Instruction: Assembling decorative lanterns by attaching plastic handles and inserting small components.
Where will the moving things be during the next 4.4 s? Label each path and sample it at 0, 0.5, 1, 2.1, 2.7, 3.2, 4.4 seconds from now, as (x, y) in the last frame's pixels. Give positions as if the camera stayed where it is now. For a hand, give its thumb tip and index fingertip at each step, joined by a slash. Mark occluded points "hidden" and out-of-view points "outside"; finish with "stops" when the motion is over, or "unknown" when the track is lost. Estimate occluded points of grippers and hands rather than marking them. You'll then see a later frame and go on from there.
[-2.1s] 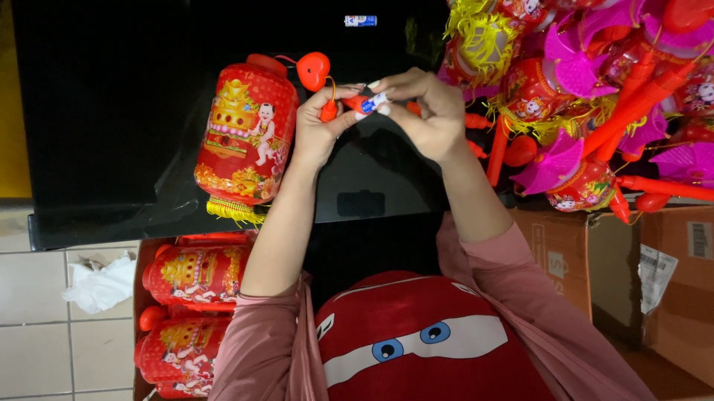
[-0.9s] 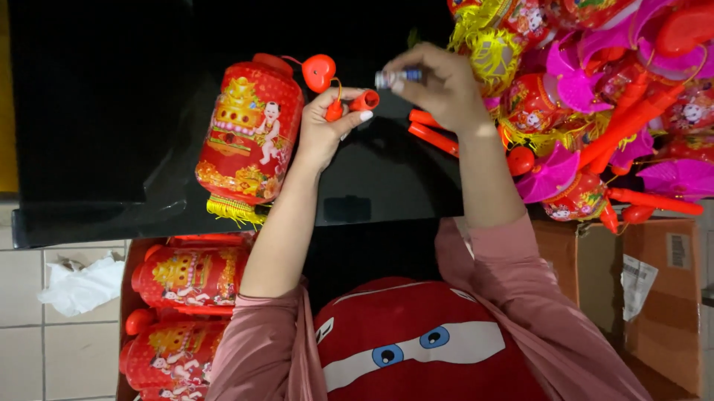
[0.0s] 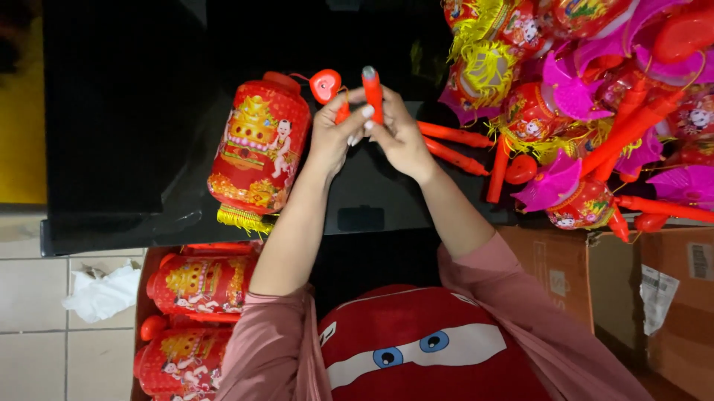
red printed lantern with yellow tassel and corded cap: (260, 146) (242, 142) (247, 141) (261, 143) (259, 142) (264, 144) (240, 134)
red plastic handle tube: (373, 96) (375, 106) (373, 110) (369, 120) (368, 115) (369, 121) (368, 99)
blue and white battery: (369, 74) (355, 81) (349, 85) (388, 74) (394, 65) (380, 86) hidden
left hand: (366, 105)/(366, 91) (333, 76)/(333, 50) (339, 80)/(344, 57) (385, 120)/(374, 111) (385, 115)/(375, 105) (387, 118)/(378, 108) (328, 77)/(330, 65)
right hand: (367, 124)/(370, 86) (379, 120)/(375, 98) (375, 121)/(376, 97) (397, 55)/(396, 56) (391, 79)/(389, 47) (384, 96)/(387, 51) (379, 116)/(379, 93)

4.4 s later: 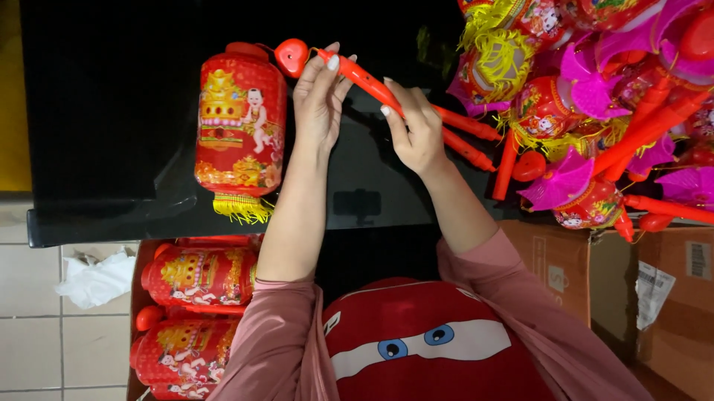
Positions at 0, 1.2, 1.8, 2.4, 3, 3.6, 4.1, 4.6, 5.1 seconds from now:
red plastic handle tube: (376, 89) (380, 98) (378, 96) (379, 104) (384, 102) (384, 105) (384, 114) (379, 108) (373, 108)
left hand: (335, 63)/(336, 50) (339, 67)/(340, 43) (345, 69)/(346, 45) (352, 74)/(354, 50) (359, 79)/(363, 58) (361, 82)/(363, 63) (364, 85)/(365, 65) (359, 79)/(355, 71) (370, 85)/(371, 67)
right hand: (388, 107)/(388, 82) (401, 92)/(371, 100) (390, 96)/(378, 107) (379, 111)/(381, 105) (384, 102)/(392, 95) (377, 109)/(381, 96) (385, 102)/(370, 101) (375, 108)/(375, 92) (373, 108)/(362, 121)

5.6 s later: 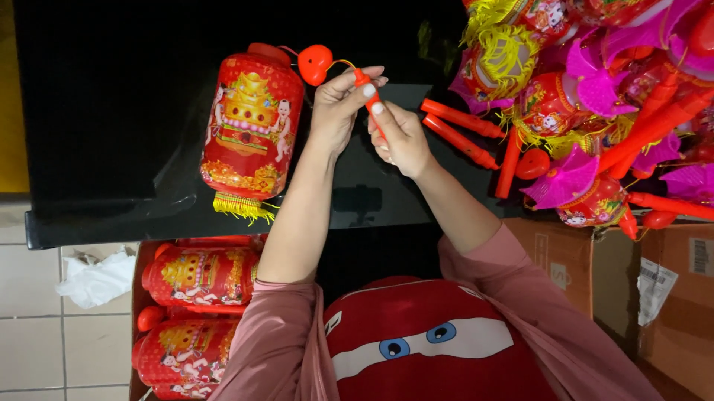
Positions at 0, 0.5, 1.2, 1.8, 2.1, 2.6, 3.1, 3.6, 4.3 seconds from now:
red printed lantern with yellow tassel and corded cap: (252, 125) (252, 123) (258, 129) (280, 122) (312, 107) (379, 62) (384, 98) (385, 148) (401, 84)
red plastic handle tube: (377, 115) (377, 115) (397, 100) (407, 104) (448, 94) (491, 88) (520, 54) (495, 153) (458, 142)
left hand: (374, 88)/(376, 69) (374, 87)/(378, 69) (386, 95)/(383, 67) (304, 185)/(226, 116) (284, 146)/(291, 105) (330, 97)/(365, 83) (370, 141)/(317, 62) (357, 196)/(331, 117) (338, 111)/(349, 78)
right hand: (376, 104)/(375, 132) (379, 102)/(371, 130) (402, 85)/(383, 104) (417, 83)/(390, 95) (469, 71)/(430, 63) (522, 58)/(463, 65) (509, 106)/(544, 67) (526, 187)/(503, 116) (482, 111)/(456, 105)

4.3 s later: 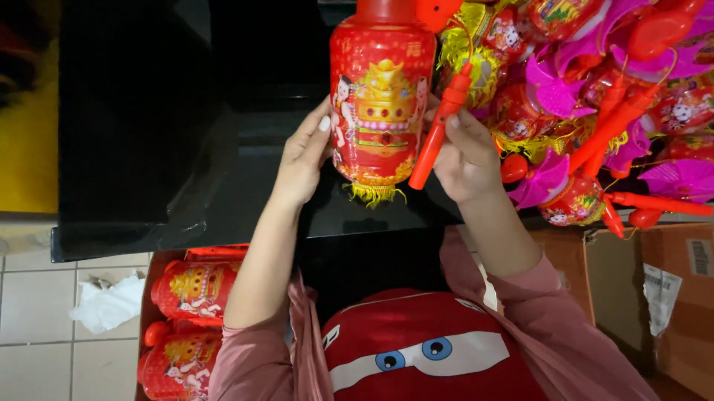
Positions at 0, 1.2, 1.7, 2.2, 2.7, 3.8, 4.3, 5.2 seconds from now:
red printed lantern with yellow tassel and corded cap: (380, 98) (355, 127) (371, 121) (355, 129) (386, 140) (325, 125) (314, 121) (276, 109)
red plastic handle tube: (433, 145) (443, 146) (440, 147) (447, 154) (460, 150) (411, 145) (399, 135) (422, 149)
left hand: (325, 122)/(335, 95) (333, 149)/(350, 124) (330, 142)/(334, 115) (321, 159)/(332, 122) (367, 206)/(344, 110) (299, 118)/(322, 126) (298, 123)/(258, 109) (404, 114)/(415, 102)
right hand: (451, 116)/(429, 113) (456, 114)/(426, 119) (455, 116)/(425, 120) (463, 115)/(429, 122) (451, 167)/(444, 155) (418, 114)/(390, 138) (406, 124)/(390, 147) (426, 134)/(412, 155)

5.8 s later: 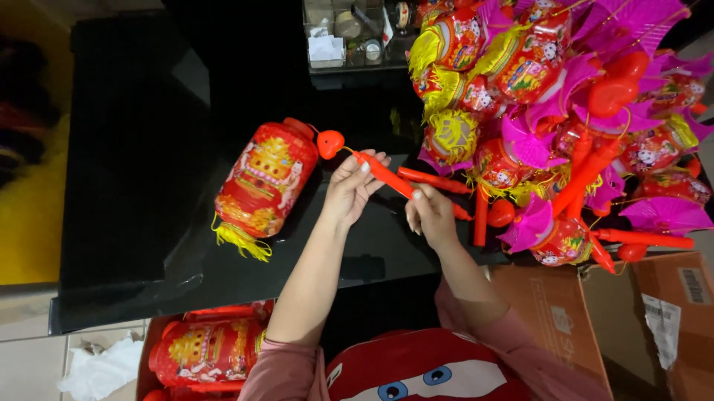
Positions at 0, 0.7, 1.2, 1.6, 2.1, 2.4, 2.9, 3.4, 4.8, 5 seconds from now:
red printed lantern with yellow tassel and corded cap: (267, 179) (267, 179) (267, 179) (267, 179) (267, 179) (267, 179) (267, 179) (267, 179) (287, 187) (284, 184)
right hand: (412, 191)/(404, 193) (417, 190)/(407, 198) (410, 195)/(400, 208) (398, 201)/(401, 214) (400, 200)/(402, 216) (396, 205)/(402, 212) (407, 199)/(398, 214) (404, 197)/(404, 209) (413, 188)/(405, 179) (399, 198)/(404, 181)

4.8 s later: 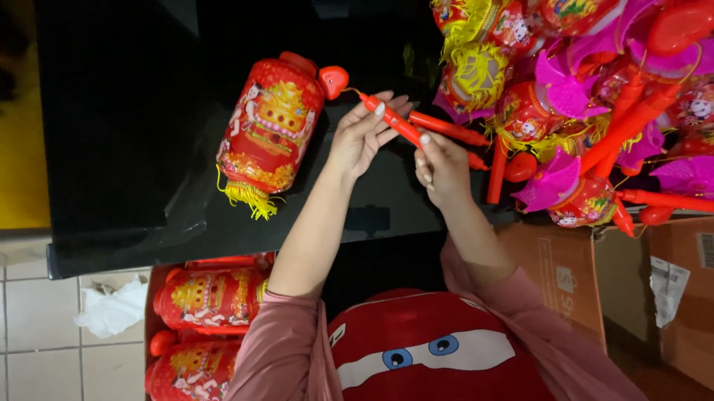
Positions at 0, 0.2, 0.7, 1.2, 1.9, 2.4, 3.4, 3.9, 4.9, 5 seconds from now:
red printed lantern with yellow tassel and corded cap: (271, 125) (272, 125) (268, 128) (261, 130) (259, 136) (263, 125) (254, 120) (252, 118) (262, 116) (261, 117)
red plastic handle tube: (405, 128) (404, 134) (404, 131) (399, 129) (389, 131) (386, 147) (364, 108) (373, 95) (370, 118) (365, 116)
blue and white battery: hidden hidden hidden hidden hidden (360, 112) (353, 107) (361, 102) (378, 90) (378, 90)
left hand: (382, 108)/(392, 93) (378, 107)/(388, 95) (378, 100)/(390, 90) (370, 98)/(383, 89) (361, 94)/(376, 88) (350, 86)/(370, 88) (338, 86)/(360, 71) (327, 83)/(340, 68) (337, 86)/(344, 79) (334, 86)/(342, 77)
right hand: (424, 138)/(416, 127) (408, 148)/(415, 129) (408, 147)/(411, 127) (403, 143)/(403, 138) (391, 149)/(398, 133) (381, 153)/(389, 138) (352, 115)/(358, 87) (367, 101)/(376, 74) (373, 129)/(372, 121) (370, 130)/(368, 124)

